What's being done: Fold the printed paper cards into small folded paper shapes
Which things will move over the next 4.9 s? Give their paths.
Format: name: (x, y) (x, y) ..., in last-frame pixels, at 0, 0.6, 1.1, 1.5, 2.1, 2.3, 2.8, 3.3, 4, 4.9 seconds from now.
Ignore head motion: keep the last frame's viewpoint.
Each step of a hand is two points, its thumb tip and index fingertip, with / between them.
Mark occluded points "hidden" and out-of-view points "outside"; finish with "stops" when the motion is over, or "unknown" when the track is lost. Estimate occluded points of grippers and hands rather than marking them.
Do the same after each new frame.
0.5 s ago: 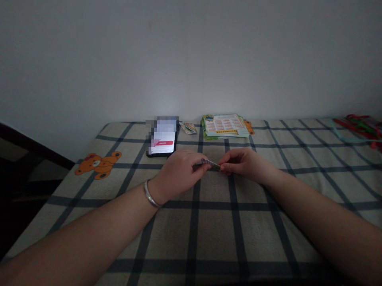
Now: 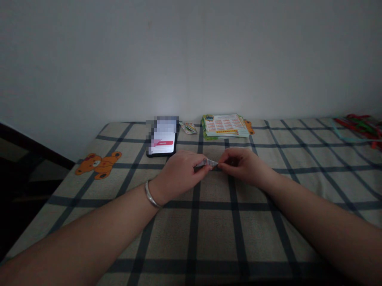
folded printed paper card: (209, 163) (209, 161) (209, 159) (211, 158) (212, 158) (214, 154) (216, 156) (215, 158) (213, 160) (212, 161)
left hand: (209, 168)/(203, 170) (209, 164)/(203, 169) (207, 163)/(201, 168) (207, 163)/(206, 161) (202, 162)/(204, 158) (204, 161)/(206, 155) (206, 162)/(209, 159) (207, 165)/(207, 162) (208, 166)/(207, 159) (206, 167)/(205, 166)
right hand: (219, 167)/(221, 169) (223, 167)/(224, 168) (226, 165)/(227, 166) (226, 158)/(223, 160) (226, 160)/(223, 157) (230, 158)/(228, 157) (229, 160)/(224, 160) (223, 161)/(222, 161) (219, 165)/(219, 169) (219, 167)/(213, 167)

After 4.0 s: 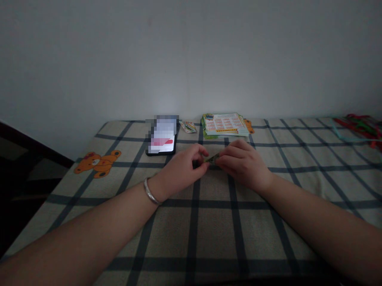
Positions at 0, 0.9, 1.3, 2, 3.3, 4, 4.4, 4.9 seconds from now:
left hand: (208, 165)/(207, 157) (206, 165)/(205, 164) (205, 168)/(206, 164) (208, 172)/(210, 166) (209, 166)/(209, 164) (207, 164)/(209, 160) (203, 162)/(205, 158) (203, 161)/(206, 158)
right hand: (219, 163)/(219, 168) (218, 166)/(212, 166) (217, 168)/(215, 168) (215, 171)/(215, 170) (216, 164)/(217, 163) (218, 162)/(219, 158) (228, 157)/(224, 155) (223, 158)/(218, 150)

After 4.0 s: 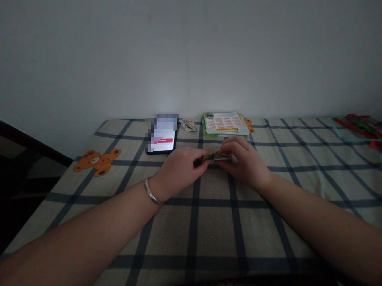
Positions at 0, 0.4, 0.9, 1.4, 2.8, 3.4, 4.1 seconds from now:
left hand: (207, 163)/(209, 159) (203, 161)/(205, 157) (203, 160)/(207, 157) (203, 157)/(204, 156) (204, 158)/(201, 159) (204, 161)/(211, 154) (204, 161)/(214, 160)
right hand: (218, 161)/(219, 157) (228, 156)/(225, 154) (223, 157)/(218, 149) (222, 156)/(221, 155) (222, 156)/(220, 151) (223, 154)/(223, 149) (222, 155)/(225, 149)

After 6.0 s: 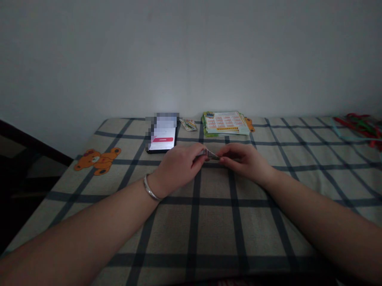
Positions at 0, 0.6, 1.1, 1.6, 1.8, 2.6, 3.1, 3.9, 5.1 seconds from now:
folded printed paper card: (211, 155) (213, 150) (215, 149) (215, 147) (214, 147) (213, 152) (212, 150) (212, 151) (212, 155)
left hand: (204, 157)/(204, 156) (204, 154)/(204, 151) (203, 149)/(200, 148) (203, 149)/(203, 147) (204, 152)/(203, 147) (204, 154)/(203, 154) (201, 151)/(201, 150) (199, 152)/(199, 155) (203, 154)/(206, 154)
right hand: (221, 161)/(216, 160) (225, 157)/(225, 156) (222, 157)/(226, 158) (222, 157)/(227, 155) (223, 155)/(226, 150) (222, 153)/(221, 153) (225, 152)/(221, 151) (226, 151)/(225, 151) (225, 156)/(219, 155)

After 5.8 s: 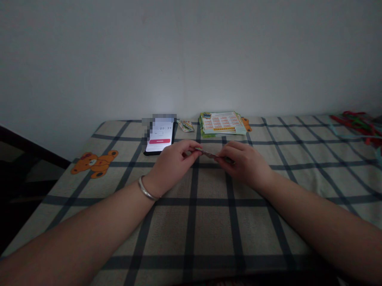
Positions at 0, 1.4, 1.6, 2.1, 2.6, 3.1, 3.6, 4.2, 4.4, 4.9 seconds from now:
left hand: (200, 153)/(203, 146) (193, 148)/(200, 149) (194, 149)/(202, 149) (204, 158)/(206, 146) (204, 157)/(205, 147) (203, 158)/(208, 140) (203, 160)/(209, 141) (203, 159)/(213, 147) (204, 159)/(210, 145) (205, 161)/(213, 149)
right hand: (217, 159)/(219, 161) (210, 159)/(207, 160) (209, 163)/(206, 162) (209, 164)/(206, 162) (211, 161)/(209, 162) (212, 160)/(210, 158) (211, 159)/(211, 154) (213, 158)/(217, 159) (211, 157)/(216, 158) (209, 157)/(211, 154)

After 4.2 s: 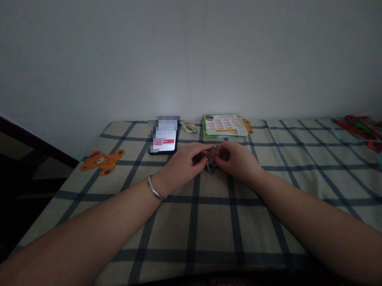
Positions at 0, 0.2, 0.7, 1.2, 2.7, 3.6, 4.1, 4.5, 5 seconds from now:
folded printed paper card: (211, 158) (211, 157) (212, 157) (211, 161) (211, 167) (211, 161) (211, 158) (209, 158) (208, 162)
left hand: (205, 159)/(215, 147) (207, 158)/(213, 145) (208, 161)/(215, 149) (207, 161)/(214, 153) (204, 167)/(215, 167) (205, 162)/(211, 151) (206, 158)/(211, 147) (202, 157)/(209, 149) (201, 160)/(208, 156)
right hand: (215, 158)/(219, 158) (213, 157)/(218, 158) (211, 157)/(214, 154) (216, 162)/(220, 162) (221, 163)/(218, 166) (220, 160)/(221, 161) (219, 158)/(222, 160) (216, 158)/(218, 161) (219, 161)/(218, 164)

